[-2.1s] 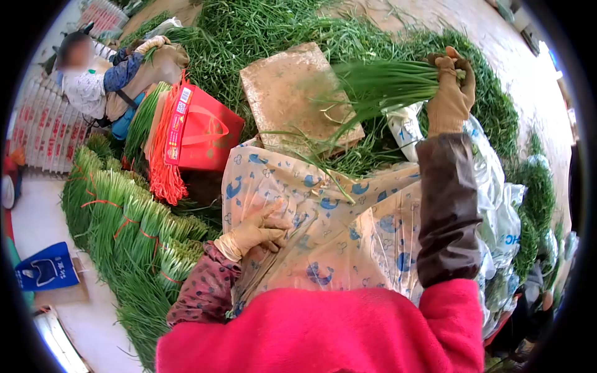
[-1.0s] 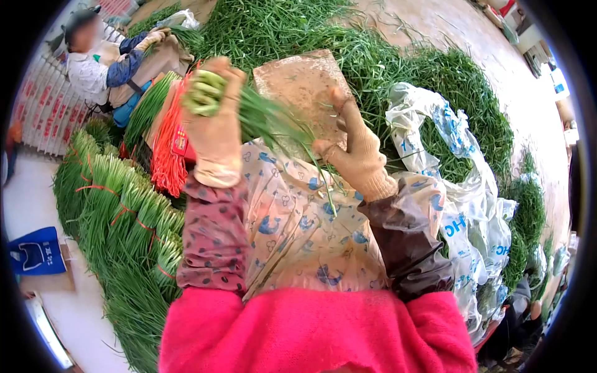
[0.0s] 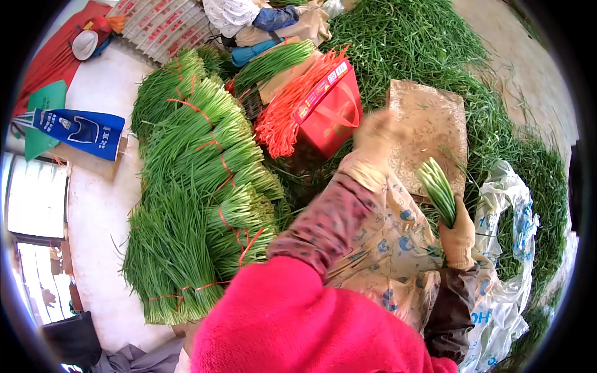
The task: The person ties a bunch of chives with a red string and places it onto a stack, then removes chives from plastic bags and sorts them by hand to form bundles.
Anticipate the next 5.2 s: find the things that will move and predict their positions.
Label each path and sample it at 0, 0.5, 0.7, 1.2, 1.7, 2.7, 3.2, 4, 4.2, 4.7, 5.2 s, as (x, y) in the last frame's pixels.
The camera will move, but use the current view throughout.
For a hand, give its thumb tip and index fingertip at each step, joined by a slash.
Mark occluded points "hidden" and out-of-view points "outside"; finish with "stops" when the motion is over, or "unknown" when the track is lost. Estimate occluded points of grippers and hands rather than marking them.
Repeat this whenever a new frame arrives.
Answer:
bunch of green chives: (440, 194) (435, 204) (433, 202) (431, 201) (445, 192) (511, 166) (478, 145) (458, 154) (462, 159) stops
red string: hidden hidden hidden (291, 93) (286, 70) (401, 114) (432, 151) (437, 175) stops
clear plastic bag with blue print: (490, 326) (490, 326) (490, 326) (490, 326) (490, 326) (490, 326) (490, 326) (490, 326) (490, 326) (443, 344) (440, 337)
left hand: (398, 123)/(395, 117) (261, 106)/(259, 103) (269, 106)/(264, 107) (271, 107)/(267, 104) (265, 90)/(268, 75) (409, 98)/(408, 99) (431, 135)/(437, 131) (420, 168)/(434, 170) (434, 173)/(451, 178) (484, 279)/(493, 288) (427, 307)/(425, 304)
right hand: (445, 220)/(460, 195) (434, 223)/(447, 200) (429, 220)/(442, 199) (428, 218)/(441, 199) (440, 211)/(451, 192) (505, 174)/(517, 164) (492, 159)/(496, 145) (497, 182)/(500, 171) (523, 274)/(528, 270) (402, 357)/(405, 353) (424, 360)/(428, 354)

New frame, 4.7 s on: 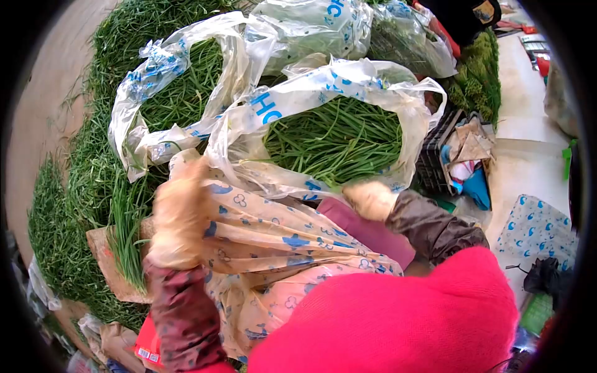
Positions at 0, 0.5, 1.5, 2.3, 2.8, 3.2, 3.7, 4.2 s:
bunch of green chives: hidden hidden (316, 147) (348, 144) (393, 128) (382, 124) (394, 76) (128, 199)
clear plastic bag with blue print: (326, 126) (321, 128) (317, 131) (329, 139) stops
left hand: (199, 195)/(204, 162) (281, 203)/(280, 202) (292, 225)/(291, 219) (389, 177)/(354, 142) (302, 157)/(281, 123) (263, 189)/(252, 162) (274, 203)/(271, 177) (167, 262)/(208, 202)
right hand: (355, 200)/(350, 193) (353, 169)/(344, 161) (337, 158)/(320, 136) (371, 153)/(362, 120) (415, 106)/(418, 90) (382, 105)/(376, 82) outside (186, 283)/(162, 292)

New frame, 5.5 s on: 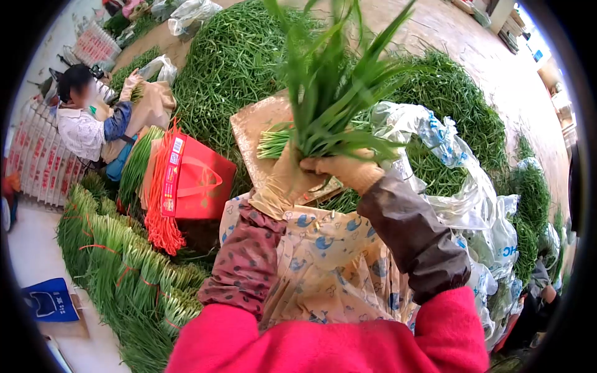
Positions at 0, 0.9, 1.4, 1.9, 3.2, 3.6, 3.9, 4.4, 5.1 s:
bunch of green chives: (326, 103) (319, 154) (353, 185) (375, 219) (299, 246) (292, 242) (273, 213) (284, 226) (294, 250)
left hand: (299, 133)/(321, 134) (341, 248)/(355, 238) (354, 217)/(367, 216) (338, 277)/(346, 254) (260, 258)/(253, 230) (256, 256)/(257, 234) (257, 254)/(254, 237) (256, 261)/(255, 233) (246, 269)/(270, 244)
right hand: (310, 165)/(310, 137) (322, 184)/(321, 157) (356, 299)/(351, 289) (437, 224)/(411, 200) (337, 287)/(346, 289) (392, 333)/(391, 336) (407, 307)/(394, 304) (310, 222)/(316, 218) (318, 226)/(319, 215)

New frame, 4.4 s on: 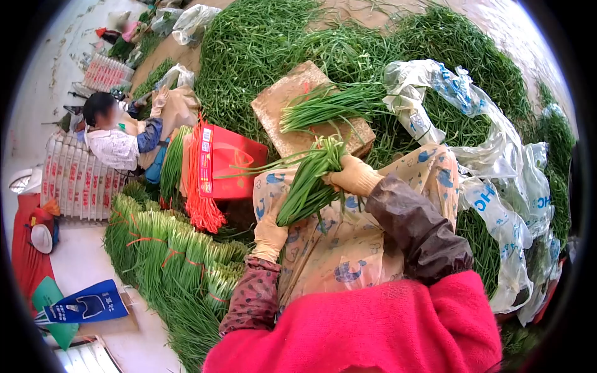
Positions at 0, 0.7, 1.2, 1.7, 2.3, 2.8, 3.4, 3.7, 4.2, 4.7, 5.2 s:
bunch of green chives: (308, 185) (321, 207) (305, 187) (307, 187) (306, 188) (310, 182) (301, 178) (301, 176) (290, 165) (351, 202) (369, 224)
left hand: (288, 223)/(283, 195) (279, 232)/(297, 204) (283, 224)/(277, 200) (285, 221)/(279, 194) (286, 224)/(287, 207) (287, 223)/(289, 210) (289, 222)/(292, 210) (283, 218)/(292, 207) (286, 217)/(290, 204) (297, 261)/(305, 214) (349, 249)/(363, 224)
right hand: (330, 176)/(336, 174) (340, 182)/(341, 172) (383, 151)/(395, 144) (325, 181)/(337, 184) (380, 164)/(375, 153) (357, 142)/(357, 142) (327, 171)/(333, 183) (380, 114)/(372, 130) (352, 151)/(345, 155) (376, 138)/(338, 144) (419, 152)/(376, 155)

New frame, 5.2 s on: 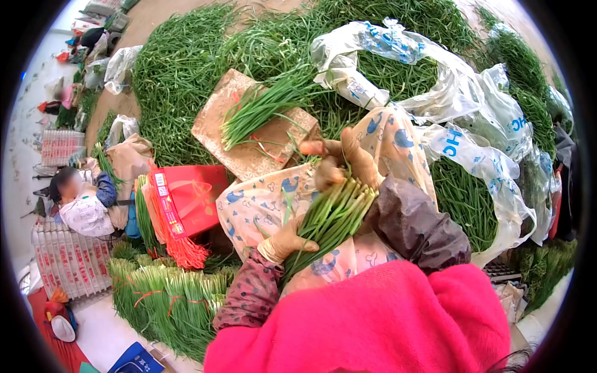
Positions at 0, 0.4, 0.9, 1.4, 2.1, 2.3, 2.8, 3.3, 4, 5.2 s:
bunch of green chives: (331, 216) (316, 216) (317, 218) (314, 222) (294, 217) (295, 217) (300, 232) (316, 36) (270, 148) (295, 76)
left hand: (317, 250)/(327, 217) (316, 245)/(313, 222) (318, 246)/(314, 225) (310, 244)/(306, 226) (269, 228)/(282, 222) (267, 229)/(279, 224) (292, 220)/(306, 220) (236, 199)/(209, 177) (318, 138)/(271, 87) (360, 161)/(360, 147)
right hand: (352, 129)/(307, 150) (339, 110)/(336, 110) (314, 155)/(309, 152) (313, 183)/(304, 175) (310, 197)/(304, 167) (320, 200)/(306, 167) (293, 196)/(280, 182) outside (207, 100)/(194, 65) (301, 102)/(300, 73)

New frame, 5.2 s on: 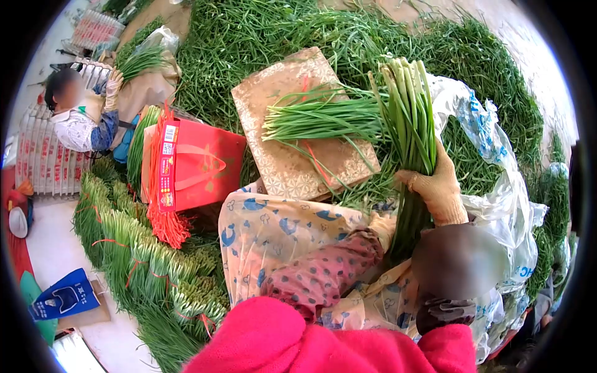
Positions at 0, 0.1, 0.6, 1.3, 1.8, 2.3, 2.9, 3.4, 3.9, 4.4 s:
bunch of green chives: (322, 120) (322, 120) (322, 120) (307, 123) (308, 122) (343, 116) (352, 105) (331, 120) (329, 115) (361, 113)
bunch of green chives: (412, 135) (417, 127) (319, 94) (310, 113) (311, 113) (346, 111) (355, 103) (335, 116) (333, 111) (364, 111)
left hand: (395, 235)/(402, 218) (390, 227)/(399, 213) (294, 167)/(293, 154) (289, 141)/(292, 142) (314, 154)/(312, 152) (297, 143)/(293, 93) (298, 144)/(292, 89) (297, 145)/(294, 102) (293, 142)/(295, 104) (296, 145)/(300, 103)
right hand: (401, 174)/(416, 132) (409, 161)/(429, 116) (345, 105)/(326, 78) (310, 127)/(299, 98) (322, 133)/(300, 98) (309, 120)/(301, 105) (310, 128)/(301, 96) (396, 134)/(396, 111) (369, 112)/(362, 107) (327, 116)/(313, 93)

